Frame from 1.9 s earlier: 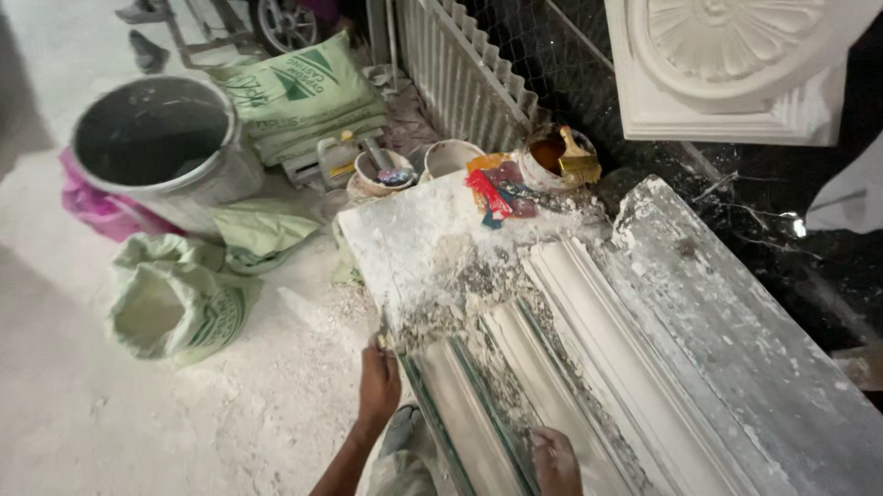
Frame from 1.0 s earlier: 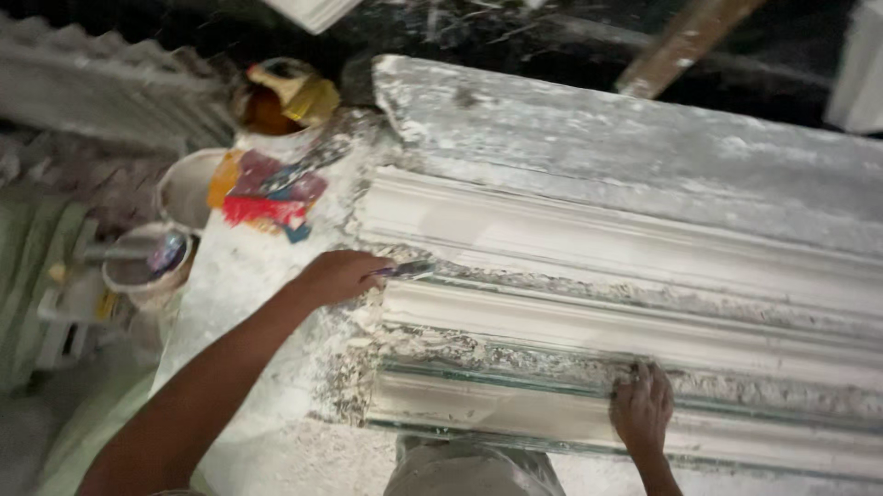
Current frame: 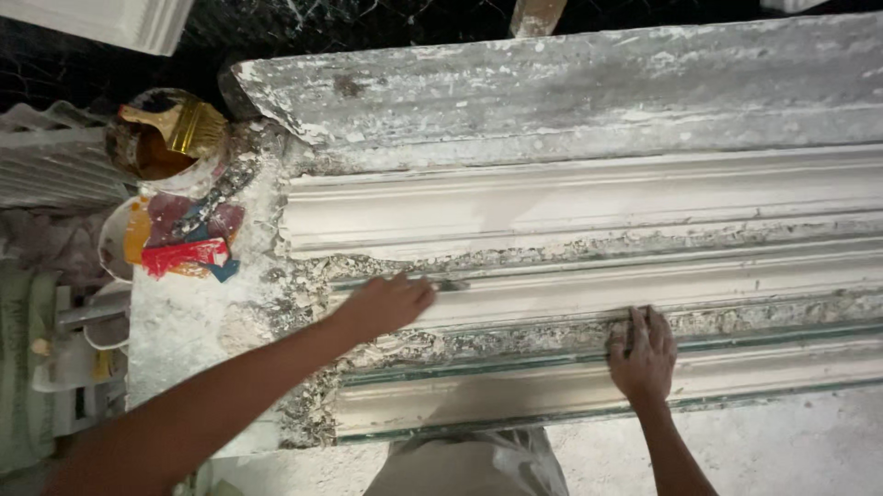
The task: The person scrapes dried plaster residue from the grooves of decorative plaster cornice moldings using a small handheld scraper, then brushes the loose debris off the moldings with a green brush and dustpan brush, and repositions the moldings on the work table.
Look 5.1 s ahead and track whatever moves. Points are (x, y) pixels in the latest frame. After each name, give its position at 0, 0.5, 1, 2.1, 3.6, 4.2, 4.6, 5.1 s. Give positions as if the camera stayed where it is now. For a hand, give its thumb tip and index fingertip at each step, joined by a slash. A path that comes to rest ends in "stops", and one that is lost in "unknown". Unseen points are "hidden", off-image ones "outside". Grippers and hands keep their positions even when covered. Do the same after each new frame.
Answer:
small metal scraper knife: (441, 285) (526, 289) (496, 293) (547, 266) (529, 288) (568, 282) (554, 266) (539, 258)
left hand: (414, 304)/(426, 284) (482, 308)/(501, 294) (458, 306)/(469, 291) (503, 278)/(513, 270) (509, 297)/(524, 283) (523, 294)/(531, 286) (530, 283)/(526, 284) (526, 271)/(537, 259)

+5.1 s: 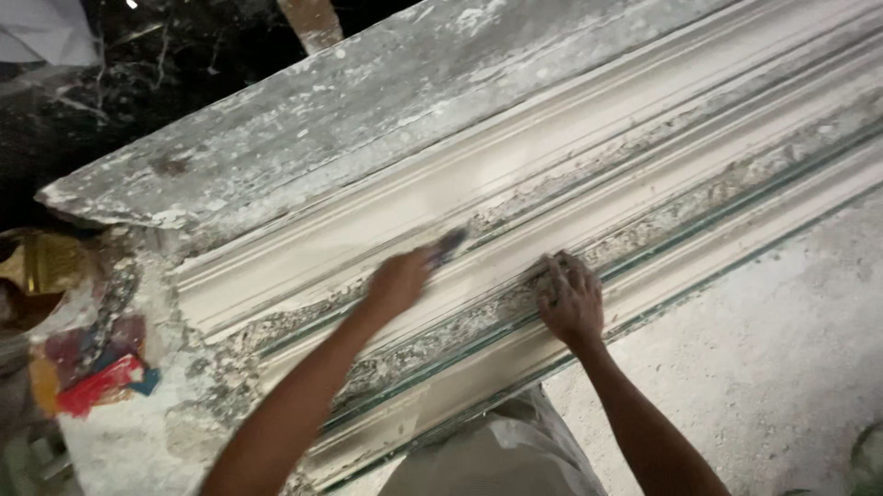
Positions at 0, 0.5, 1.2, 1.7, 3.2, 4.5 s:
small metal scraper knife: (444, 248) (432, 254) (536, 201) (457, 262) (494, 238) (681, 129)
left hand: (436, 266)/(444, 249) (414, 272)/(421, 260) (513, 229)/(515, 218) (437, 286)/(450, 264) (469, 265)/(481, 244) (676, 154)/(663, 145)
right hand: (544, 294)/(549, 255) (606, 285)/(607, 260) (641, 239)/(648, 208) (644, 237)/(654, 209) (635, 230)/(647, 202) (786, 164)/(785, 135)

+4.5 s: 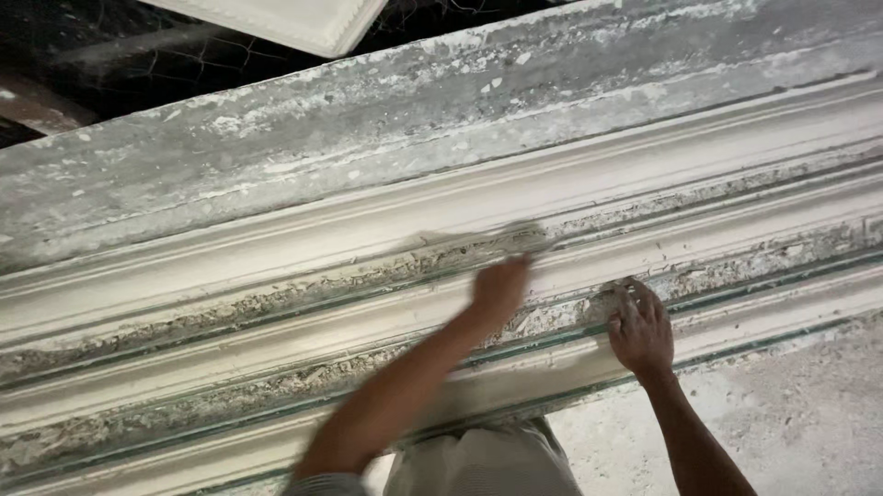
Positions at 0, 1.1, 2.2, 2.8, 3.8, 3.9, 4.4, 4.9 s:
small metal scraper knife: (531, 252) (484, 257) (503, 271) (549, 259) (578, 239) (604, 235) (747, 183) (780, 206)
left hand: (518, 275)/(516, 263) (465, 274)/(464, 266) (488, 294)/(495, 272) (528, 279)/(530, 263) (567, 257)/(561, 239) (590, 252)/(585, 244) (727, 213)/(733, 189) (753, 225)/(746, 221)
right hand: (617, 314)/(621, 285) (615, 313)/(624, 287) (745, 272)/(763, 245) (755, 279)/(769, 246) (738, 280)/(760, 249) (735, 282)/(758, 252) (788, 279)/(829, 239) (848, 248)/(860, 223)

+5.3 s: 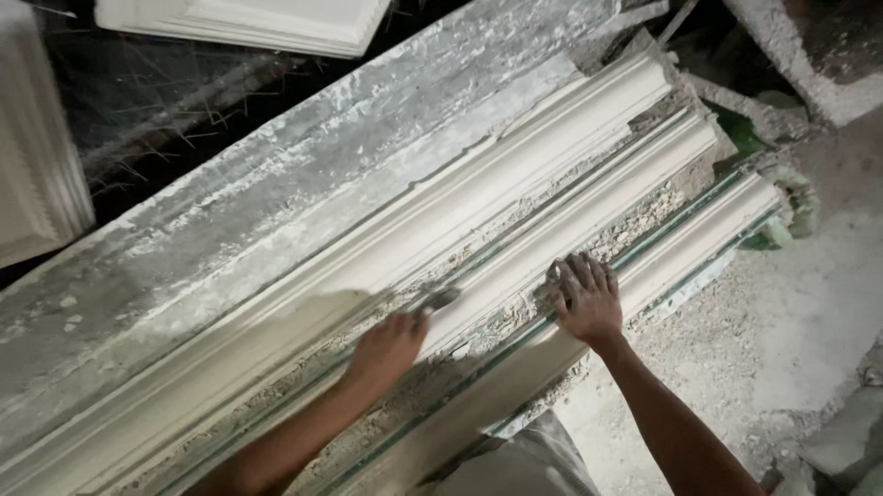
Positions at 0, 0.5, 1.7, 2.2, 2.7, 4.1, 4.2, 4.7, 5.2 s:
small metal scraper knife: (436, 302) (545, 223) (449, 275) (520, 227) (538, 207) (599, 164) (625, 147) (611, 184) (629, 172)
left hand: (410, 330)/(420, 309) (528, 248)/(524, 250) (439, 301)/(435, 291) (515, 242)/(512, 231) (519, 226)/(521, 213) (590, 181)/(585, 183) (605, 169)/(601, 174) (592, 203)/(590, 204) (619, 194)/(618, 194)
right hand: (556, 293)/(564, 260) (559, 292)/(566, 258) (688, 222)/(698, 209) (651, 212)/(665, 181) (640, 231)/(652, 199) (638, 230)/(648, 199) (640, 229)/(649, 198) (634, 236)/(644, 206) (629, 239)/(639, 207)

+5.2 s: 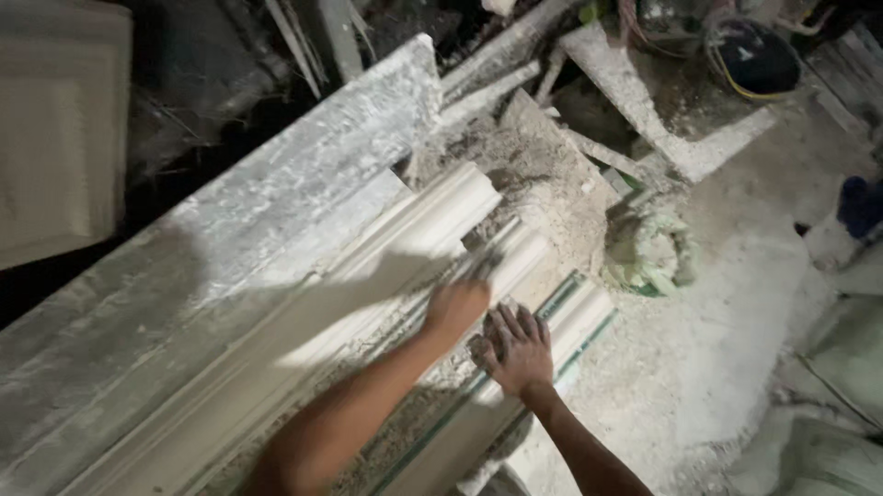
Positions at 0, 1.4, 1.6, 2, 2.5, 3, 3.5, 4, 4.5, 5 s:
small metal scraper knife: (486, 269) outside outside outside outside outside outside outside outside outside
left hand: (478, 293)/(478, 292) outside outside outside outside outside outside outside outside outside
right hand: (487, 346)/(496, 309) (464, 335)/(465, 324) (377, 409)/(376, 401) outside outside outside outside outside outside outside

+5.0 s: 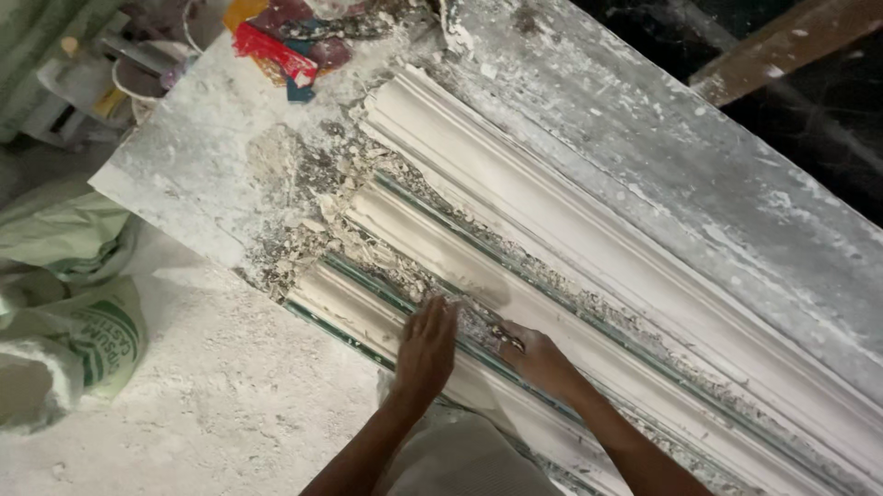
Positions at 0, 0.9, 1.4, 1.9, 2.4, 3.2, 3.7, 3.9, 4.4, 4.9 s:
small metal scraper knife: (494, 329) (439, 292) (509, 318) (520, 326) (508, 319) (668, 430) (580, 384) (701, 462) (574, 366) (647, 411)
left hand: (439, 335)/(448, 304) (417, 295)/(428, 286) (473, 306)/(488, 308) (487, 311)/(502, 311) (488, 316)/(506, 317) (633, 417)/(632, 414) (549, 387)/(565, 387) (665, 467)/(673, 460) (546, 369)/(564, 358) (613, 406)/(624, 402)
right hand: (491, 339)/(494, 313) (604, 439)/(618, 428) (628, 440)/(651, 436) (627, 437)/(649, 432) (628, 442)/(652, 438) (629, 448)/(651, 444) (625, 439)/(654, 436) (669, 473)/(698, 478) (720, 490)/(744, 488) (713, 495)/(741, 494)

